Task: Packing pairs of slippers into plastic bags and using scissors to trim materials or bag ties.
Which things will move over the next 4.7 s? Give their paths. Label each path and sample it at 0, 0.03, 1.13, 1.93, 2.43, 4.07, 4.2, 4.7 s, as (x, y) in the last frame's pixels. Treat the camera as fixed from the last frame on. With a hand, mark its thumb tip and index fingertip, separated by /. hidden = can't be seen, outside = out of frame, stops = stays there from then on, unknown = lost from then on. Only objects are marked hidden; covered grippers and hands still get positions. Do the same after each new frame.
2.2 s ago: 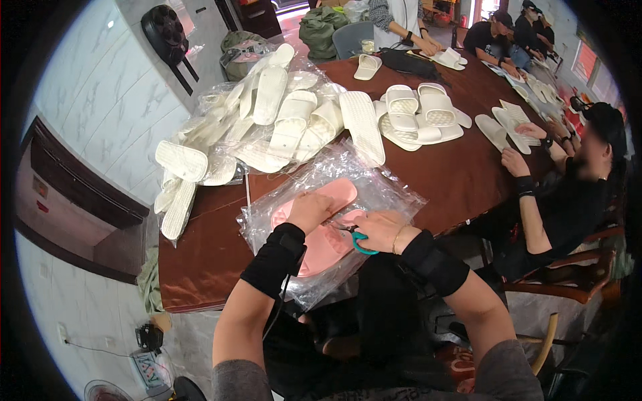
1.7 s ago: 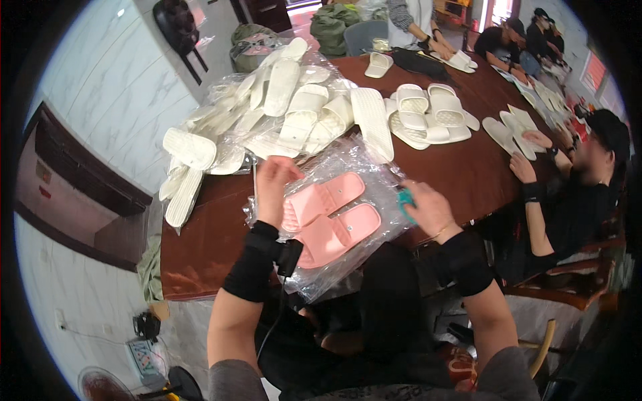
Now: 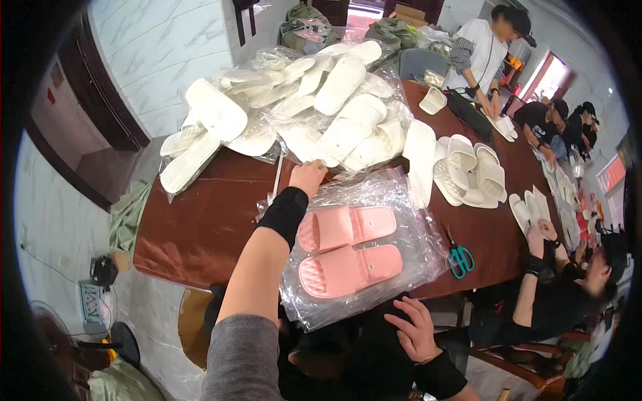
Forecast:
thin clear plastic strip: (323, 172) (324, 172) (147, 207) (229, 291) (242, 276) (269, 285) (260, 292) (256, 299)
left hand: (318, 176)/(324, 172) (317, 175)/(322, 171) (66, 217)/(72, 222) outside (198, 331)/(200, 328) (223, 353)/(220, 353) (245, 351)/(240, 349) (219, 329)/(209, 323)
right hand: (398, 331)/(388, 314) (399, 331)/(389, 314) (400, 336)/(391, 324) (390, 336)/(382, 320) (386, 333)/(379, 317) (406, 331)/(405, 313) stops

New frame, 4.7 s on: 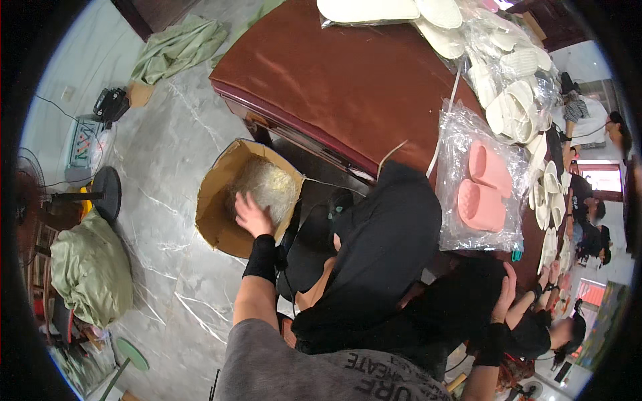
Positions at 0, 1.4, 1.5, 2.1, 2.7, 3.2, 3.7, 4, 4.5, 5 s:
pair of pink slippers: (485, 188) (485, 188) (485, 188) (485, 188) (485, 188) (485, 188) (485, 188) (485, 188) (485, 188) (474, 179)
thin clear plastic strip: (336, 185) (275, 185) (279, 186) hidden hidden hidden hidden hidden hidden hidden
pair of white slippers: (441, 22) (441, 22) (441, 22) (441, 22) (441, 22) (441, 22) (471, 0) (438, 23) (432, 55) (425, 54)
clear plastic bag: (443, 28) (443, 28) (443, 28) (443, 28) (443, 28) (443, 28) (482, 13) (460, 38) (474, 77) (474, 85)
left hand: (268, 206)/(257, 194) (309, 186)/(308, 179) (312, 182)/(311, 176) (206, 235)/(204, 234) (399, 43)/(405, 20) (455, 22)/(469, 11) (503, 37)/(498, 24) (456, 72)/(457, 64) (486, 96)/(480, 88) (477, 108)/(466, 104)
right hand: (507, 277)/(507, 264) (502, 259)/(497, 250) (501, 258)/(496, 249) (505, 267)/(501, 255) (510, 269)/(509, 258) (534, 257)/(531, 245) (515, 271)/(517, 259) (515, 277)/(516, 265) (516, 275)/(519, 264) (512, 184)/(504, 179)

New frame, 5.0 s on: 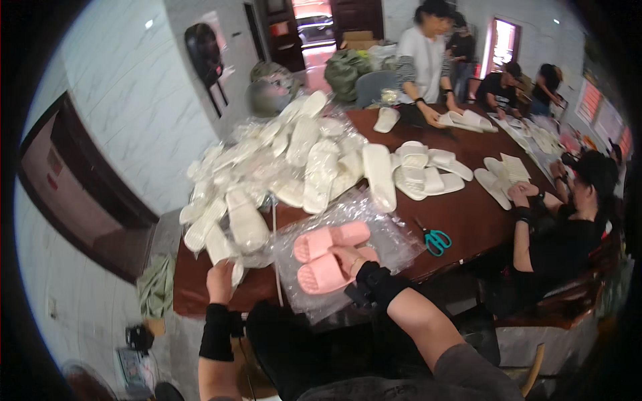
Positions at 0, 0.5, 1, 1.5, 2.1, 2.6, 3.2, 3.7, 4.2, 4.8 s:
pair of pink slippers: (331, 258) (423, 173) (454, 185) stops
pair of white slippers: (237, 231) (238, 242) (231, 243) (231, 243) (231, 243) (219, 243) (258, 204) (339, 241) (330, 246) (417, 166)
clear plastic bag: (239, 241) (226, 247) (306, 247) (321, 258) (328, 262) stops
left hand: (233, 262)/(234, 263) (197, 224)/(208, 226) (243, 240)/(256, 228) (287, 274)/(268, 267) (297, 278)/(283, 263) (204, 271)/(191, 263) (212, 228)/(217, 216) (305, 273)/(292, 260) (300, 277)/(287, 262) unknown
right hand: (329, 245)/(326, 247) (429, 164)/(431, 161) (411, 228)/(417, 214) (356, 268)/(353, 250) (334, 273)/(331, 251) (336, 272)/(334, 250) (341, 273)/(339, 251) (350, 264)/(347, 244) (323, 252)/(331, 239) (396, 171)/(401, 163)

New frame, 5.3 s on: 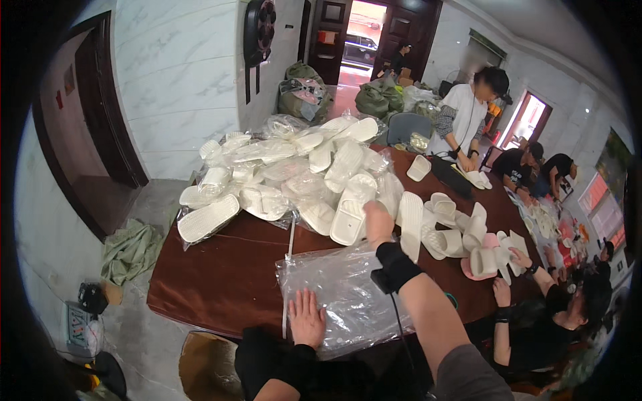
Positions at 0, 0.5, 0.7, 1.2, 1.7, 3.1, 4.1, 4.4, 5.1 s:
pair of white slippers: (359, 208) (333, 200) (354, 235) (375, 264) (371, 267) (371, 271) (360, 290) (347, 303) (355, 299)
clear plastic bag: (363, 206) (353, 186) (368, 236) (377, 264) (372, 263) (369, 266) (358, 297) stops
left hand: (323, 308)/(313, 292) (327, 308)/(317, 292) (326, 309)/(314, 294) (325, 309)/(316, 294) (325, 308)/(316, 293) (326, 309)/(316, 294) (327, 310)/(319, 293) (325, 309)/(316, 294) (279, 290)/(277, 279)
right hand: (365, 210)/(368, 207) (420, 147)/(404, 145) (437, 218)/(425, 216) (422, 267)/(422, 265) (429, 270)/(417, 266) (395, 280)/(403, 266) (392, 298)/(378, 290) (388, 300)/(370, 295) (390, 295)/(371, 289)

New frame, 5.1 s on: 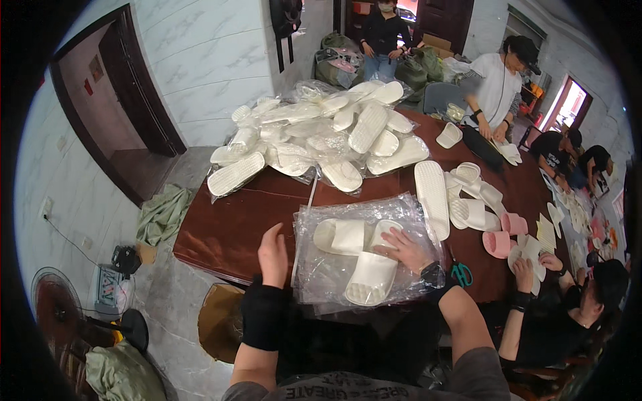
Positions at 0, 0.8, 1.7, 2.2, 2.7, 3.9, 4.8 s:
pair of white slippers: (363, 256) (505, 224) (495, 229) stops
pair of white slippers: (372, 131) (372, 131) (369, 131) (377, 161) (360, 217) (379, 248) (391, 250)
clear plastic bag: (376, 133) (376, 133) (370, 136) (384, 152) (376, 209) (383, 250) (392, 253)
left hand: (285, 237)/(284, 227) (323, 253)/(316, 234) (321, 252)/(314, 235) unknown
right hand: (395, 254)/(375, 245) (517, 220)/(508, 206) (354, 158)/(355, 148) (388, 115)/(387, 119) (440, 190)/(437, 193) (433, 231)/(434, 238) (426, 241)/(423, 232)

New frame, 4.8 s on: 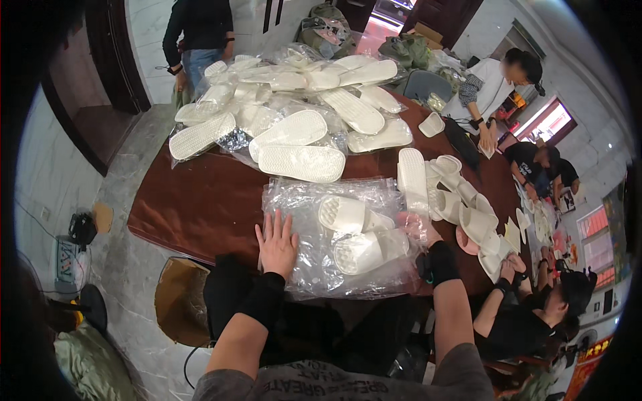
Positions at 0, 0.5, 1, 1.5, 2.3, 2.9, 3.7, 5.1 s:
pair of white slippers: (361, 236) (341, 235) (341, 237) (320, 248) (452, 229) (390, 251) (449, 188) (449, 188)
clear plastic bag: (361, 239) (339, 236) (339, 235) (331, 242) (333, 237) stops
bagged pair of white slippers: (296, 149) (296, 149) (296, 149) (296, 149) (296, 149) (296, 149) (296, 149) (344, 225)
left hand: (296, 234)/(289, 215) (286, 238)/(277, 219) (287, 237)/(277, 217) (275, 233)/(269, 214) (306, 248)/(301, 226) (306, 247)/(300, 226) (305, 244)/(299, 224) (293, 253)/(294, 230)
right hand: (400, 230)/(397, 220) (377, 236)/(376, 218) (369, 242)/(367, 226) (341, 245)/(340, 236) (457, 237)/(466, 219) (399, 259)/(403, 251) (344, 161)/(350, 156) (391, 221)/(390, 215)

